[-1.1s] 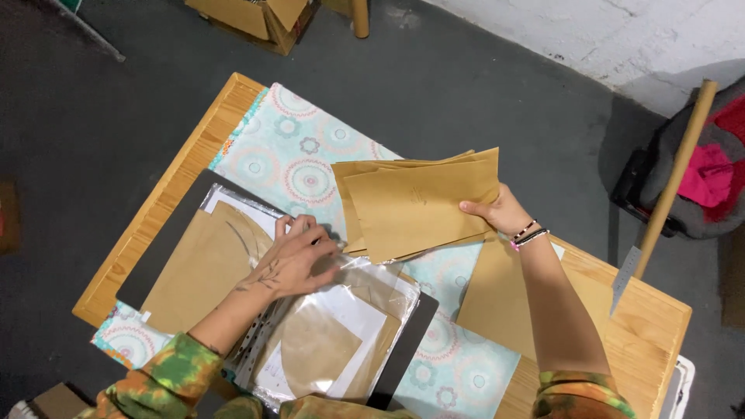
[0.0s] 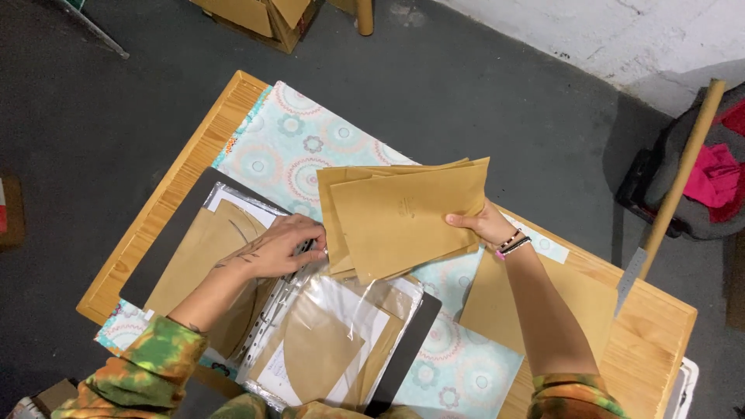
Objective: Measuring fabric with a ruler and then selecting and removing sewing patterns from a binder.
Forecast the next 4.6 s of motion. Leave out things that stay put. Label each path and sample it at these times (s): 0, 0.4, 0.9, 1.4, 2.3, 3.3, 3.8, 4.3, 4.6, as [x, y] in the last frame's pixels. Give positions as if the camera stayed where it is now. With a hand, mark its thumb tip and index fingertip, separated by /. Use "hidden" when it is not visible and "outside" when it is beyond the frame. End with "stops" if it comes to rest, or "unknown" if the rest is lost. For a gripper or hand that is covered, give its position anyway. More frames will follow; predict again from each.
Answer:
stack of brown paper patterns: [402, 219] [403, 260] [400, 253] [376, 236] [256, 195] [219, 175] [222, 167] [232, 165] [238, 174]
curved brown paper pattern piece: hidden hidden hidden hidden [316, 185] [365, 203] stops
clear plastic sleeve: [329, 339] [321, 339] [315, 346] [326, 343] [206, 292] [221, 291] [222, 288] [219, 276] [219, 277]
left hand: [323, 255]/[315, 253] [333, 258]/[321, 257] [346, 256]/[337, 261] [368, 316]/[353, 289] [221, 213]/[226, 201] [205, 208]/[220, 192] [201, 212]/[220, 190] [209, 202]/[209, 164] [210, 210]/[214, 179]
right hand: [440, 220]/[443, 188] [442, 249]/[436, 224] [429, 241]/[420, 223] [406, 219]/[396, 212] [351, 154]/[346, 145] [305, 229]/[309, 219] [302, 187]/[324, 180] [301, 199]/[316, 185] [299, 208]/[309, 188]

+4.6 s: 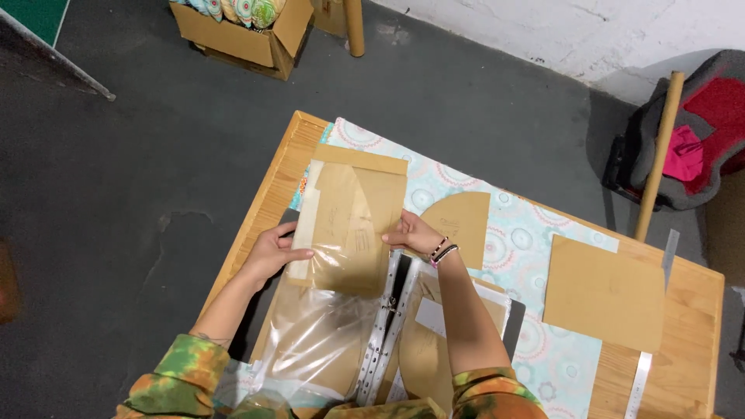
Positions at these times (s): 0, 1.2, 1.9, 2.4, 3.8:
stack of brown paper patterns: [349, 219] [340, 254] [338, 271] [338, 300] [328, 324]
curved brown paper pattern piece: [459, 228] [459, 228] [459, 228] [459, 228] [359, 211]
left hand: [313, 256]/[300, 224] [318, 250]/[304, 200] [366, 268]/[365, 271] [370, 257]/[374, 256] [333, 256]/[328, 258]
right hand: [382, 240]/[384, 220] [377, 228]/[383, 193] [366, 261]/[363, 196] [375, 235]/[367, 232] [385, 194]/[380, 182]

